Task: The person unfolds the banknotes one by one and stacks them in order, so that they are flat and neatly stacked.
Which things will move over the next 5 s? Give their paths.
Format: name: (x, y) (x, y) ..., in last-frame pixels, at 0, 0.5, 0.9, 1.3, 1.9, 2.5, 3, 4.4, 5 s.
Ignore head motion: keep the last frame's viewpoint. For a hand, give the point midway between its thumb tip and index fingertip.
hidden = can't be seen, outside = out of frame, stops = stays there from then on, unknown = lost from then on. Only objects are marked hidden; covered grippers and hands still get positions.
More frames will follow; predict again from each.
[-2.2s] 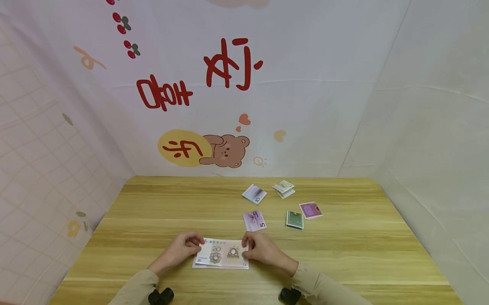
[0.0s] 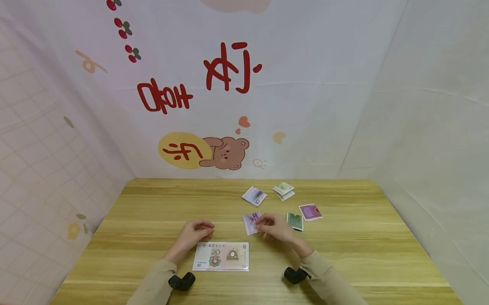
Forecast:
left hand: (212, 229) (222, 223) (226, 218) (230, 216) (239, 215) (250, 207) (248, 202) (249, 199) (252, 199)
right hand: (258, 228) (266, 211) (267, 201) (263, 196) (262, 200) (261, 203) (260, 204) (254, 205) (254, 202)

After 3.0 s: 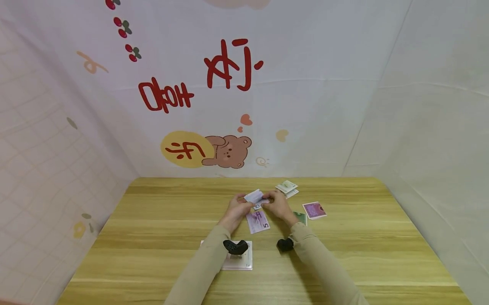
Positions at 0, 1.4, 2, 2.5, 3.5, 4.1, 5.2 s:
blue 10 banknote: (255, 198) (257, 198) (257, 201) (258, 201) (252, 203) (249, 208) (239, 233)
left hand: (250, 201) (252, 198) (255, 197) (256, 198) (237, 197) (229, 206) (219, 231)
right hand: (263, 202) (257, 204) (256, 201) (260, 200) (268, 198) (269, 206) (260, 233)

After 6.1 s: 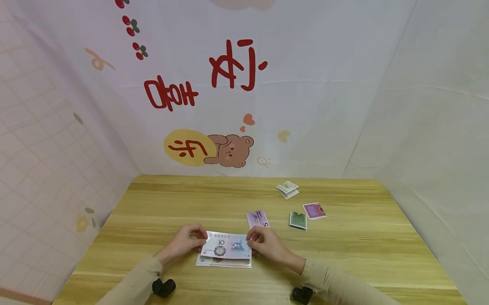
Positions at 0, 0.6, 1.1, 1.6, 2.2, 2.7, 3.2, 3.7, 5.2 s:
blue 10 banknote: (227, 246) (223, 253) (222, 254) (222, 254) (224, 253) (225, 255) (223, 256) (235, 252) (235, 252)
left hand: (206, 242) (204, 249) (205, 249) (206, 249) (208, 251) (207, 251) (209, 244) (218, 234) (248, 215)
right hand: (248, 245) (244, 249) (245, 249) (245, 250) (245, 250) (244, 252) (247, 248) (259, 232) (264, 222)

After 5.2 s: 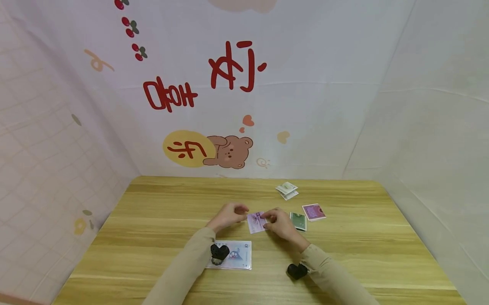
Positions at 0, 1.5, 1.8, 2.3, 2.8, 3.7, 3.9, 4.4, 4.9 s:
purple 5 banknote: (258, 222) (259, 221) (258, 220) (257, 215) (258, 209) (256, 213) (255, 214) (252, 212) (245, 217)
left hand: (248, 216) (255, 216) (255, 215) (255, 207) (254, 207) (247, 209) (244, 210) (233, 212) (226, 219)
right hand: (264, 224) (260, 228) (259, 227) (261, 220) (266, 209) (271, 208) (272, 209) (271, 211) (264, 214)

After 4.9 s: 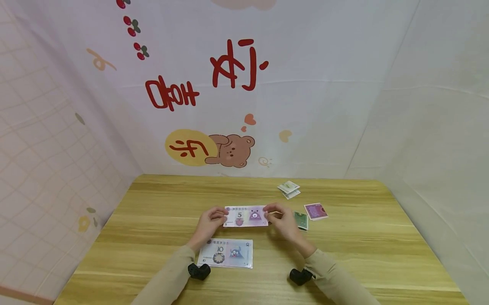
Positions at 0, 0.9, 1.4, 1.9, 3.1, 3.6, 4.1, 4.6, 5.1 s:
purple 5 banknote: (246, 216) (233, 231) (228, 243) (225, 253) stops
left hand: (227, 218) (216, 228) (212, 238) (208, 248) (209, 250) (206, 251) (208, 248) (216, 239) (221, 222)
right hand: (266, 214) (256, 230) (250, 243) (247, 249) (245, 253) (245, 253) (253, 246) (272, 233) (289, 217)

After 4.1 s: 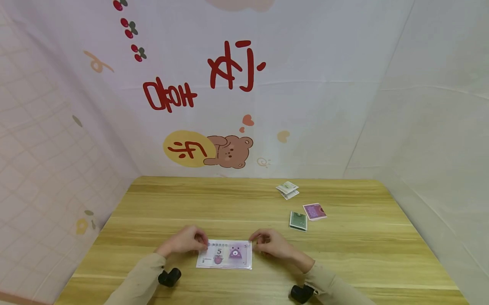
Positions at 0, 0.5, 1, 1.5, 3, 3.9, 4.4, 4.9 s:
pale yellow-green banknote: (287, 189) (287, 189) (287, 189) (287, 189) (280, 194) (279, 195) (277, 198) (274, 198)
left hand: (207, 249) (215, 240) (219, 223) (225, 217) (259, 209) (274, 195) (273, 199) (270, 194)
right hand: (252, 246) (271, 234) (288, 218) (295, 200) (284, 202) (283, 203) (281, 206) (280, 204)

